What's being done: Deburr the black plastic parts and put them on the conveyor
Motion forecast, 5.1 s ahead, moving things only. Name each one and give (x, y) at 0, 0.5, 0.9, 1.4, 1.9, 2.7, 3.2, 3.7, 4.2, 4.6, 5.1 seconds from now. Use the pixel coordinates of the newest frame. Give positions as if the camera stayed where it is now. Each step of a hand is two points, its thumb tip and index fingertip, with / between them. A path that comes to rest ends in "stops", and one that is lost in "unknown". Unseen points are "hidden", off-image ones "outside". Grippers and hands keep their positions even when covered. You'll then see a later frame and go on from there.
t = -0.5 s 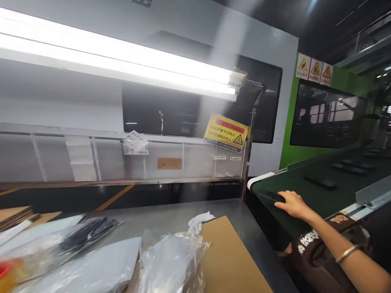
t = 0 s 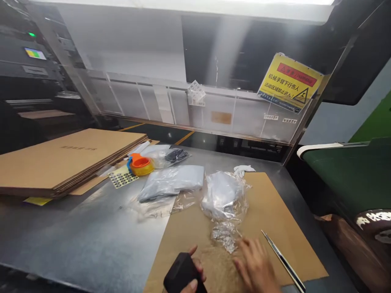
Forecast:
black plastic part: (293, 225) outside outside outside outside outside outside outside outside outside outside
beige wedge-shaped sanding block: hidden outside outside outside outside outside outside outside (230, 291) (247, 258) (252, 258)
right hand: (241, 260)/(241, 248) outside outside outside/(205, 291) outside outside outside outside unknown

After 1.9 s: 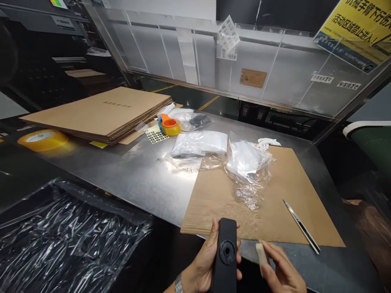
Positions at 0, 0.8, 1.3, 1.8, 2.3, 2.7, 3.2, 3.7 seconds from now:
black plastic part: (225, 256) (228, 291) (225, 288) (226, 260) (215, 249) (226, 251) (236, 260) (225, 249)
beige wedge-shaped sanding block: (262, 256) (233, 272) (229, 264) (223, 280) (254, 237) (268, 218) (273, 219) (273, 219)
left hand: (219, 219)/(238, 225) (229, 235)/(256, 252) (221, 232)/(242, 234) (225, 222)/(236, 220) (216, 217)/(225, 221) (237, 237)/(235, 233) (243, 261)/(245, 249) (222, 223)/(230, 216)
right hand: (260, 263)/(259, 244) (244, 281)/(230, 266) (236, 273)/(227, 259) (229, 292)/(222, 273) unknown

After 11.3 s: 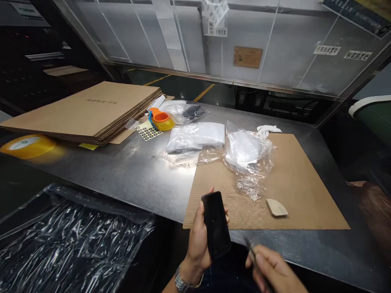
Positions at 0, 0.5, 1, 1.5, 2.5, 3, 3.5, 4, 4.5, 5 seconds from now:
black plastic part: (216, 225) (235, 240) (242, 246) (246, 264) (233, 248) (235, 263) (243, 238) (243, 244) (241, 250) (240, 250)
utility knife: (256, 260) (300, 200) (305, 209) (305, 209) (305, 209) (305, 209) (305, 209) (301, 206) (259, 248) (261, 245)
left hand: (206, 201)/(212, 189) (233, 210)/(248, 225) (246, 217)/(256, 231) (244, 227)/(263, 260) (229, 219)/(232, 211) (237, 224)/(253, 241) (235, 216)/(236, 207) (245, 238)/(235, 212) (241, 241)/(228, 221) (237, 237)/(225, 223)
right hand: (259, 256)/(246, 268) (301, 198)/(300, 195) (236, 280)/(237, 268) (248, 241)/(247, 221) (241, 243)/(250, 253) (251, 222)/(243, 223) (260, 283)/(258, 246) (300, 209)/(296, 206) (262, 256)/(254, 235) (264, 255)/(255, 235)

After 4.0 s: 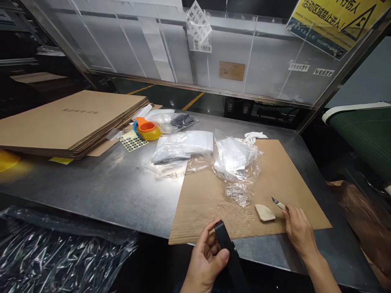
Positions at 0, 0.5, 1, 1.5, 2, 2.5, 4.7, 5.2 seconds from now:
black plastic part: (230, 254) (228, 261) (228, 261) (225, 261) (226, 260) (237, 253) (228, 211) (228, 211)
utility knife: (286, 209) (245, 256) (247, 252) (263, 230) (287, 204) (291, 209) stops
left hand: (229, 247)/(221, 221) (226, 251)/(214, 232) (223, 248)/(212, 234) (225, 251)/(212, 230) (235, 261)/(222, 233) (218, 226)/(218, 233) unknown
right hand: (285, 212)/(281, 209) (248, 264)/(241, 243) (250, 263)/(242, 243) (265, 237)/(260, 223) (286, 207)/(283, 198) (255, 267)/(245, 236) (233, 180)/(235, 179) (237, 176)/(240, 177)

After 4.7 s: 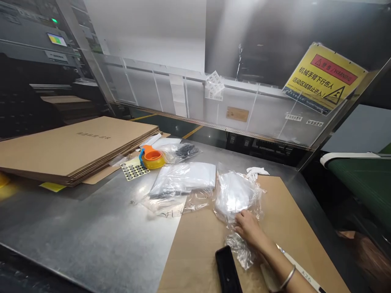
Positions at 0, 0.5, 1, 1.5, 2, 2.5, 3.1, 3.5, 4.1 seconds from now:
black plastic part: (228, 272) (228, 272) (228, 272) (228, 272) (228, 272) (229, 277) outside outside outside
small clear plastic bag: hidden hidden (243, 220) (247, 230) (236, 239) (203, 247) (212, 255) (212, 259) (211, 261)
right hand: (235, 224)/(237, 224) (239, 219)/(243, 220) (241, 212)/(243, 214) (247, 210)/(252, 219) (239, 236)/(235, 239) (230, 288)/outside outside outside outside

